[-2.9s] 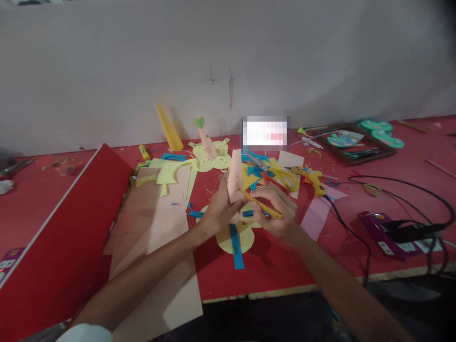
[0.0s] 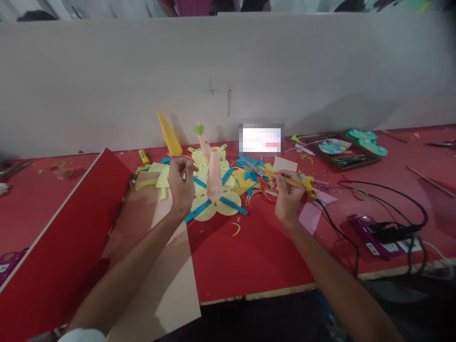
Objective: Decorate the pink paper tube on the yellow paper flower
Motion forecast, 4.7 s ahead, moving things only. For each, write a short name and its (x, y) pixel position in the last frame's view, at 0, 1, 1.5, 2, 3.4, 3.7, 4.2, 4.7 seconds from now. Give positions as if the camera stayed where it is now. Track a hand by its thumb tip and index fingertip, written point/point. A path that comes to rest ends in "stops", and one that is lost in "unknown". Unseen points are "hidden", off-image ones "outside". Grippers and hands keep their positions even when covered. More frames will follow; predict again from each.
yellow paper flower with pink tube and blue strips: (214, 187) (207, 182) (212, 181) stops
yellow pen: (288, 180) (246, 199) (246, 202) (243, 205) (240, 199) hidden hidden hidden
pale yellow paper scrap sheet: (162, 178) (162, 178) (162, 178) (162, 178) hidden (211, 196) (220, 198) (225, 200)
left hand: (191, 161)/(190, 165) (214, 175)/(204, 163) (225, 183)/(213, 168) (167, 178)/(163, 176) unknown
right hand: (277, 175)/(276, 176) (247, 197)/(235, 193) (245, 200)/(233, 197) (242, 201)/(232, 199) (249, 196)/(233, 187) (231, 211)/(222, 198) (232, 205)/(228, 201) (236, 199)/(230, 193)

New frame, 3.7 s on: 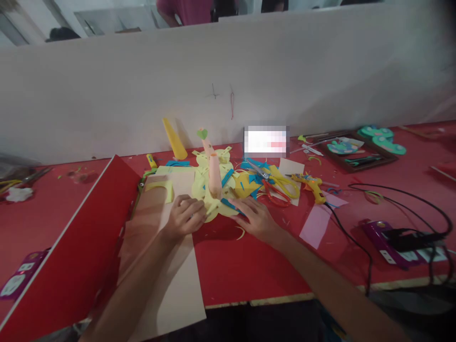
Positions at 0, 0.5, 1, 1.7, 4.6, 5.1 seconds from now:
pale yellow paper scrap sheet: (212, 205) (221, 206) (227, 208) (224, 211) stops
scissors with red and yellow handles: (271, 185) (271, 185) (271, 185) (271, 185) (271, 213) hidden
left hand: (204, 213)/(205, 214) (215, 207)/(214, 203) (221, 210)/(217, 202) (223, 211)/(217, 209) (213, 207)/(213, 206) (213, 208)/(212, 208)
right hand: (235, 215)/(225, 202) (235, 209)/(232, 205) (239, 203)/(234, 197) (234, 208)/(233, 215) (274, 227)/(285, 217) unknown

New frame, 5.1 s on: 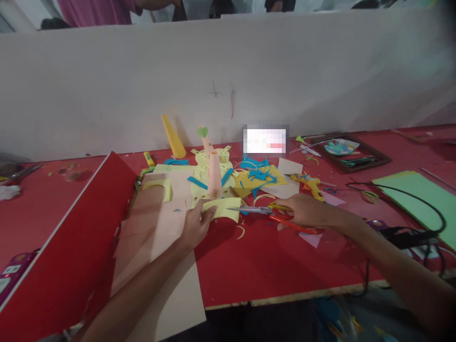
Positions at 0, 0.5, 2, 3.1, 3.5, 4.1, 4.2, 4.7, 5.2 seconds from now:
pale yellow paper scrap sheet: (224, 209) (223, 210) (228, 162) (244, 164) (236, 208) (235, 214) stops
scissors with red and yellow handles: hidden hidden hidden (256, 195) (285, 177) (275, 182) (274, 181) (277, 184) (280, 184)
small pale yellow paper cutout: hidden hidden hidden (257, 170) (248, 190) (252, 194) (253, 193) (258, 185) (258, 192)
left hand: (214, 207)/(212, 207) (214, 207)/(211, 207) (217, 158)/(208, 163) (236, 161)/(227, 170) (224, 196)/(231, 192) (247, 195)/(250, 188) (247, 191)/(251, 188) (255, 182)/(247, 181) (254, 190)/(247, 194)

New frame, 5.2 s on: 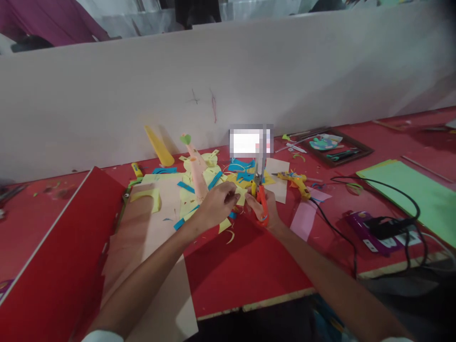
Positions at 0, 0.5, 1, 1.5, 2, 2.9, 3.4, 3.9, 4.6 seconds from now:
scissors with red and yellow handles: (259, 187) (262, 186) (239, 206) (236, 206) (235, 205) stops
small pale yellow paper cutout: (240, 197) (231, 175) (213, 163) (205, 157) (215, 165) (216, 164) (217, 167) (214, 171) (207, 169)
left hand: (237, 194)/(231, 199) (230, 178)/(224, 189) (221, 169)/(205, 182) (205, 165)/(200, 177) (214, 173)/(207, 185) (213, 170)/(207, 182) (214, 171)/(209, 181) (214, 173)/(209, 183) (208, 170)/(206, 179)
right hand: (241, 194)/(247, 197) (254, 194)/(247, 205) (234, 221)/(229, 222) (232, 224)/(227, 222) (227, 223)/(229, 223) (228, 222)/(236, 227) stops

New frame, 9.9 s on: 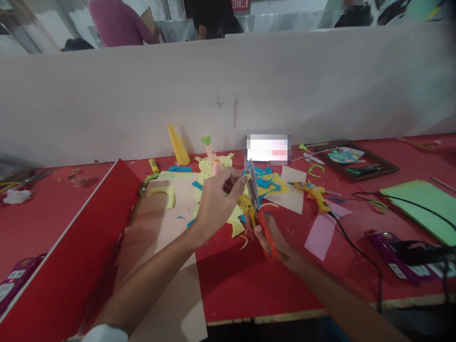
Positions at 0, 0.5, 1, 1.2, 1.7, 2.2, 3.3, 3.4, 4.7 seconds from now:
scissors with red and yellow handles: (257, 209) (256, 210) (261, 200) (262, 198) (257, 203) (265, 204) stops
small pale yellow paper cutout: (247, 177) (245, 176) (245, 173) (247, 176) (249, 182) (262, 197) (261, 195) (262, 195) (260, 199)
left hand: (247, 177)/(242, 188) (243, 175)/(241, 184) (241, 173)/(243, 181) (244, 176)/(245, 183) (250, 182)/(253, 189) (258, 197)/(261, 204) (256, 200)/(263, 195) (256, 201)/(264, 196) (262, 203)/(259, 206)

